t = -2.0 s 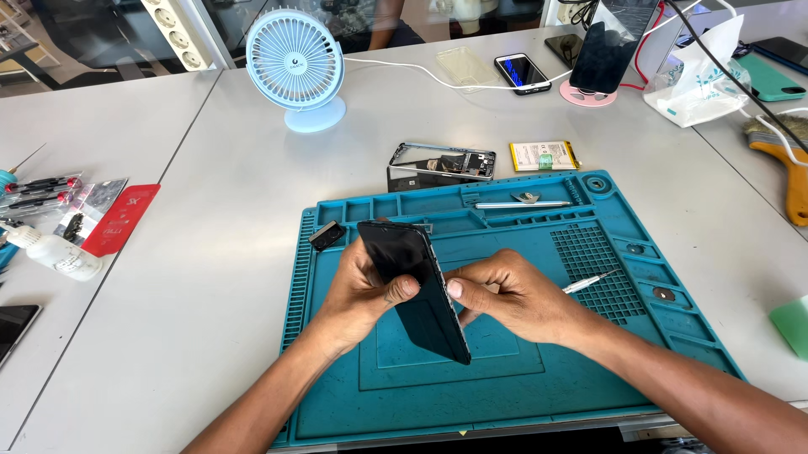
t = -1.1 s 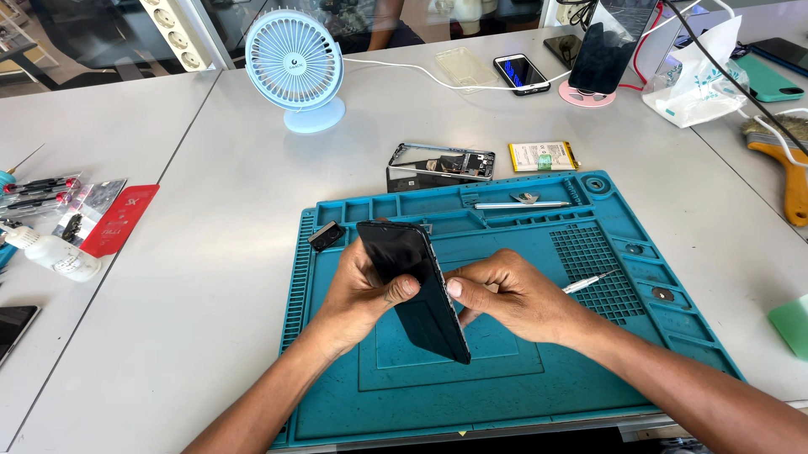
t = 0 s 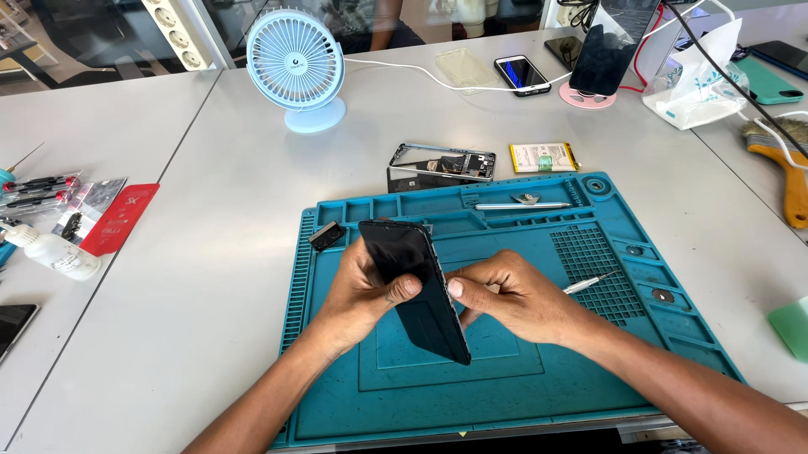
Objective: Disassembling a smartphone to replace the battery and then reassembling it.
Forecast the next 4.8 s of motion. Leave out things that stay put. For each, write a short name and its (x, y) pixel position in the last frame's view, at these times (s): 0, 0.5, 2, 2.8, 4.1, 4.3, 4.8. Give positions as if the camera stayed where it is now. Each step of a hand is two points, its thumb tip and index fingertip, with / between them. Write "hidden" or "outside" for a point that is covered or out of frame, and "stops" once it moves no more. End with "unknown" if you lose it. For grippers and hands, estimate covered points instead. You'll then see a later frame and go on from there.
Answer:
opened smartphone body with battery: (417, 290) (417, 290) (436, 277) (446, 308) stops
silver phone midframe: (442, 163) (442, 163) (442, 163) (442, 163) (412, 213) (421, 213) (434, 209)
left hand: (415, 273)/(415, 241) (414, 274)/(416, 240) (294, 207)/(327, 208) (371, 224)/(367, 224) (403, 243)/(409, 246) (396, 251)/(417, 247) (419, 269)/(419, 262)
right hand: (451, 301)/(424, 278) (448, 303)/(423, 276) (460, 281)/(441, 278) (467, 219)/(451, 184) (453, 247)/(461, 192) (456, 249)/(469, 192) (416, 283)/(449, 174)

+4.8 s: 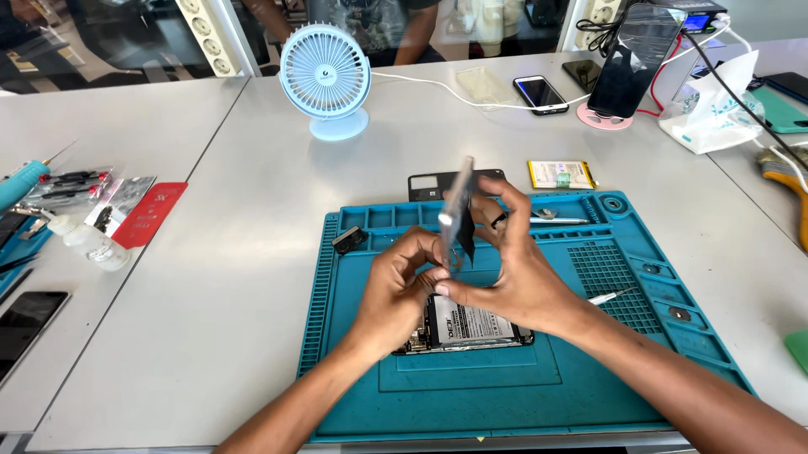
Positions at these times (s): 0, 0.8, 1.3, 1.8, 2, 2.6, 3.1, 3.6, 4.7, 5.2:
silver phone midframe: (457, 217) (450, 249) (438, 339) (461, 379) (454, 386) (452, 388) (450, 389) (451, 389) (449, 328) (450, 318)
left hand: (441, 274)/(443, 267) (361, 231)/(372, 208) (381, 337)/(383, 314) (377, 399)/(383, 388) (377, 406)/(386, 398) (377, 414)/(383, 409) (377, 414)/(381, 415) (378, 416)/(381, 413) (377, 333)/(366, 294) (399, 328)/(389, 293)
right hand: (440, 286)/(477, 184) (487, 310)/(471, 216) (483, 382)/(430, 341) (482, 332)/(468, 321) (451, 379)/(450, 355) (438, 351)/(426, 346) (443, 346)/(424, 339) (444, 348)/(423, 338) (520, 373)/(466, 292) (506, 354)/(453, 289)

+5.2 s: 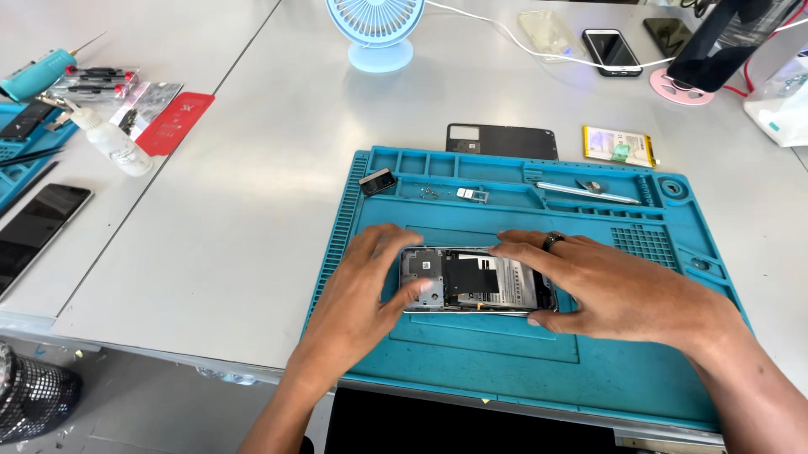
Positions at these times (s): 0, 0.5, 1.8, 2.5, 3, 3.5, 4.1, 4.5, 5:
red-capped precision screwdriver: (620, 288) (620, 288) (620, 288) (504, 245) (492, 246) (492, 248) (495, 245) (545, 210) hidden
left hand: (428, 280)/(420, 243) (436, 311)/(439, 278) (440, 314)/(437, 258) (438, 310)/(438, 269) (439, 310)/(437, 269) (441, 309)/(438, 268) (442, 310)/(441, 272) (439, 309)/(439, 271) (436, 311)/(452, 262)
right hand: (533, 325)/(488, 250) (540, 332)/(497, 249) (634, 320)/(614, 285) (493, 269)/(495, 242) (480, 272)/(494, 198) (477, 280)/(490, 212) (482, 271)/(494, 200) (544, 230)/(523, 175) (541, 289)/(533, 236)

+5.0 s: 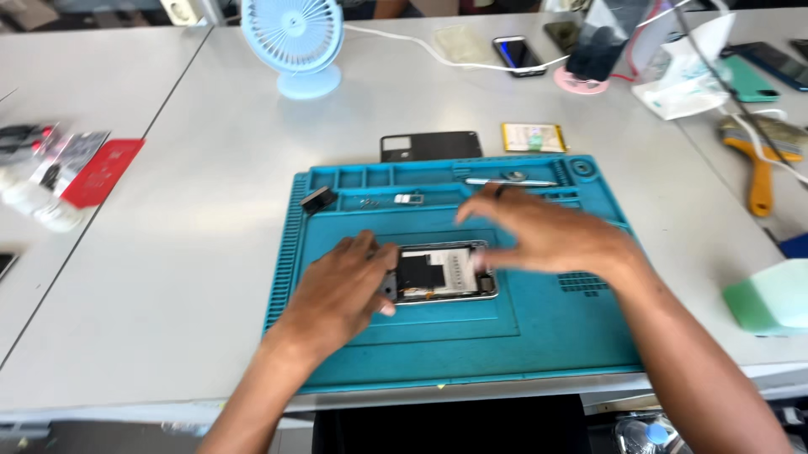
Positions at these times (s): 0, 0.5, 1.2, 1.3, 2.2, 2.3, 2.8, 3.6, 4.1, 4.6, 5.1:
opened smartphone body with battery: (437, 272) (432, 273) (439, 232) (446, 228) (443, 245) (440, 251) (432, 242) (408, 259) (406, 253) (400, 245) (397, 232)
silver phone midframe: (432, 272) (429, 272) (436, 234) (444, 230) (442, 247) (439, 253) (431, 245) (408, 262) (406, 255) (400, 250) (397, 236)
left hand: (386, 309)/(395, 261) (382, 312)/(397, 256) (418, 296)/(391, 226) (432, 296)/(401, 232) (412, 229)/(433, 221) (400, 244)/(416, 249) (389, 275)/(420, 247) (383, 277)/(411, 263) (377, 296)/(402, 277) (382, 297)/(404, 268) (413, 326)/(398, 257)
right hand: (473, 271)/(461, 225) (483, 300)/(464, 236) (494, 208)/(483, 203) (499, 190)/(484, 182) (496, 217)/(477, 201) (498, 214)/(473, 210) (484, 218)/(463, 198) (441, 264)/(440, 256) (442, 270)/(431, 265) (433, 282)/(428, 274) (430, 300)/(420, 280)

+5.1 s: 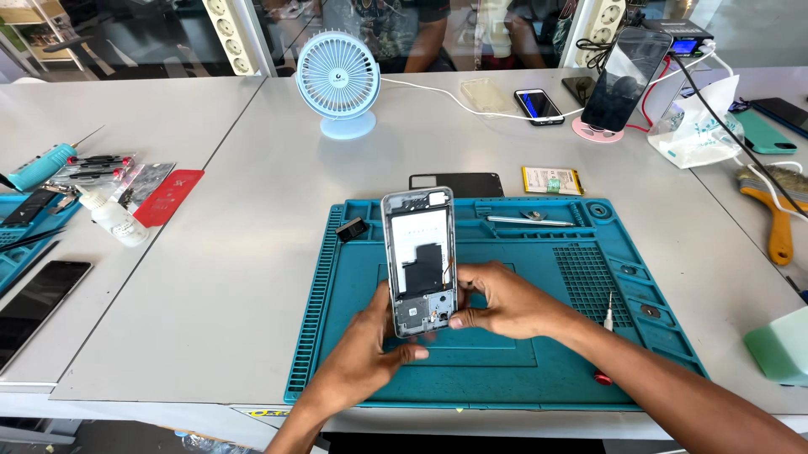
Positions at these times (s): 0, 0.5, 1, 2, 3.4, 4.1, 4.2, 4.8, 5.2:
opened smartphone body with battery: (420, 261) (427, 262) (457, 284) (442, 321) stops
silver phone midframe: (420, 265) (427, 266) (456, 288) (438, 320) stops
red-capped precision screwdriver: (607, 328) (607, 328) (607, 328) (607, 328) (381, 195) (403, 253) (403, 254) (404, 253) (360, 273)
left hand: (431, 346)/(421, 283) (415, 323)/(422, 287) (411, 328)/(427, 304) (404, 343)/(394, 280) (398, 356)/(386, 281) (400, 354)/(390, 287) (401, 354)/(389, 286) (396, 354)/(388, 286) (393, 354)/(385, 286)
right hand: (448, 326)/(439, 306) (457, 289)/(441, 248) (512, 245)/(495, 236) (514, 299)/(511, 302) (410, 218)/(416, 161) (422, 273)/(442, 220) (421, 273)/(442, 220) (423, 269)/(442, 218) (409, 290)/(389, 244)

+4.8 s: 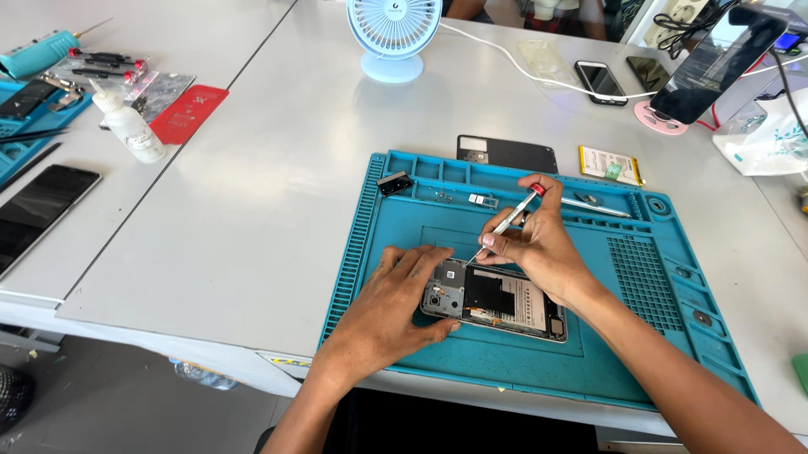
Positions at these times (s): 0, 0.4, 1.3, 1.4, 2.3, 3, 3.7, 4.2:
red-capped precision screwdriver: (508, 221) (485, 238) (488, 227) (483, 228) (472, 148) (475, 209) (460, 218) (447, 212)
left hand: (452, 325)/(451, 252) (450, 325)/(449, 251) (454, 321)/(448, 252) (454, 322)/(450, 254) (452, 324)/(446, 254) (453, 325)/(438, 239) (453, 325)/(426, 271) (455, 327)/(421, 275)
right hand: (486, 238)/(515, 185) (476, 259)/(470, 207) (475, 251)/(480, 197) (473, 251)/(478, 198) (458, 168)/(482, 120) (454, 221)/(486, 185) (439, 254)/(460, 200) (446, 238)/(437, 191)

